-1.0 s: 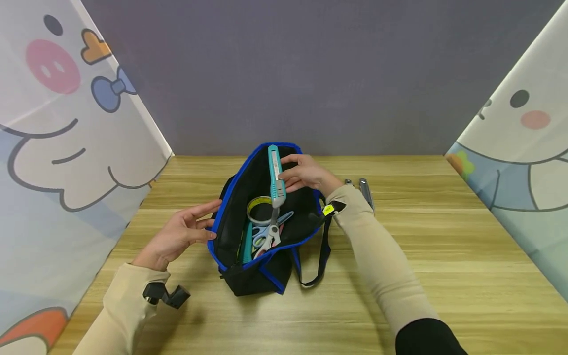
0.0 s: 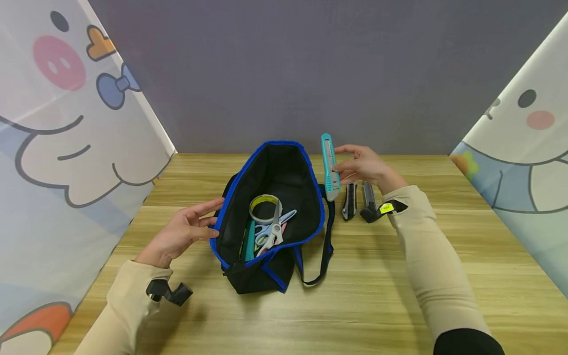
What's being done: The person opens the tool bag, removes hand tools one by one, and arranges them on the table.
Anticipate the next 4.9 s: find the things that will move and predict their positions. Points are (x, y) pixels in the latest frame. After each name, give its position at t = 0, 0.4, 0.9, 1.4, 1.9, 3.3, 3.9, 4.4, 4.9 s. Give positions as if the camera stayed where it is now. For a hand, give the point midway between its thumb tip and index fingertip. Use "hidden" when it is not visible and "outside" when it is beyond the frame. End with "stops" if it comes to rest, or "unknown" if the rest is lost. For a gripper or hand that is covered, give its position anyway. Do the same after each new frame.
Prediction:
teal utility knife with grey tip: (330, 167) (351, 169) (375, 174) (390, 183) (390, 194) (385, 198) stops
right hand: (335, 158) (357, 161) (383, 166) (398, 179) (399, 191) (396, 197) (378, 178) (341, 170) (299, 167)

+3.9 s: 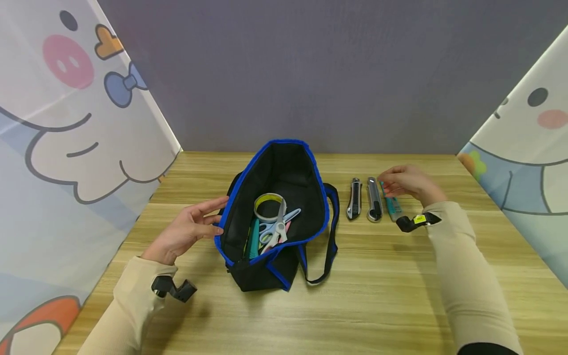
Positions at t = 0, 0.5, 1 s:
right hand: (383, 178) (346, 170) (304, 165)

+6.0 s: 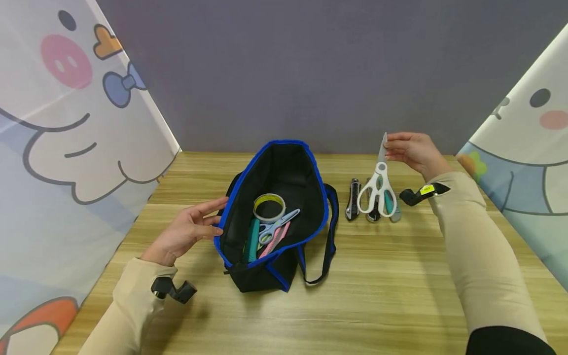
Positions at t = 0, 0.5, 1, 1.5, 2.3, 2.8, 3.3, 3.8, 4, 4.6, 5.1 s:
white scissors: (381, 171) (406, 184) (416, 191) (415, 196) (407, 198) (408, 204) stops
right hand: (388, 139) (411, 155) (419, 162) (416, 172) (411, 180) (412, 173) (400, 162) (361, 161) (347, 162) (296, 173) (274, 180)

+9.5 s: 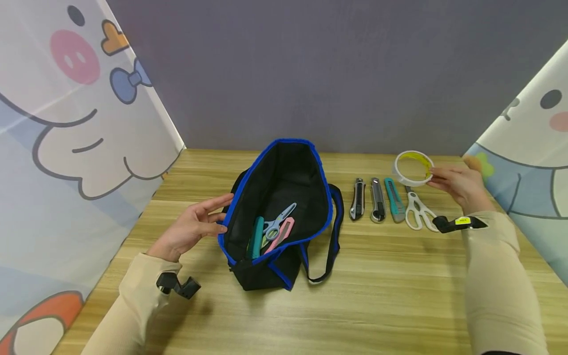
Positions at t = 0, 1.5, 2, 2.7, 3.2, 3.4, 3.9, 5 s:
white tape roll with yellow core: (414, 168) (437, 192) stops
right hand: (439, 168) (462, 198) (426, 183) (325, 173) (276, 185) (282, 201) (289, 224) (281, 204)

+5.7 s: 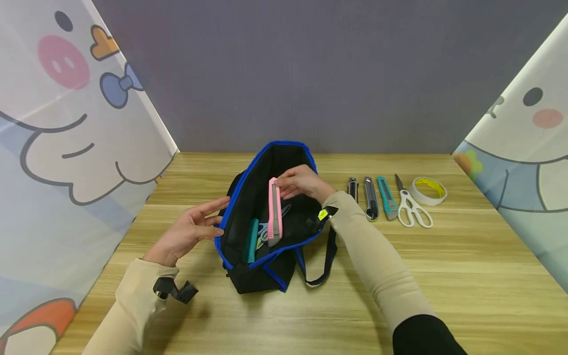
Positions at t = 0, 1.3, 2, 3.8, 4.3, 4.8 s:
pink utility knife: (274, 211) (343, 183) (406, 180) hidden (454, 201) (454, 201)
right hand: (274, 184) (340, 153) (403, 149) unknown

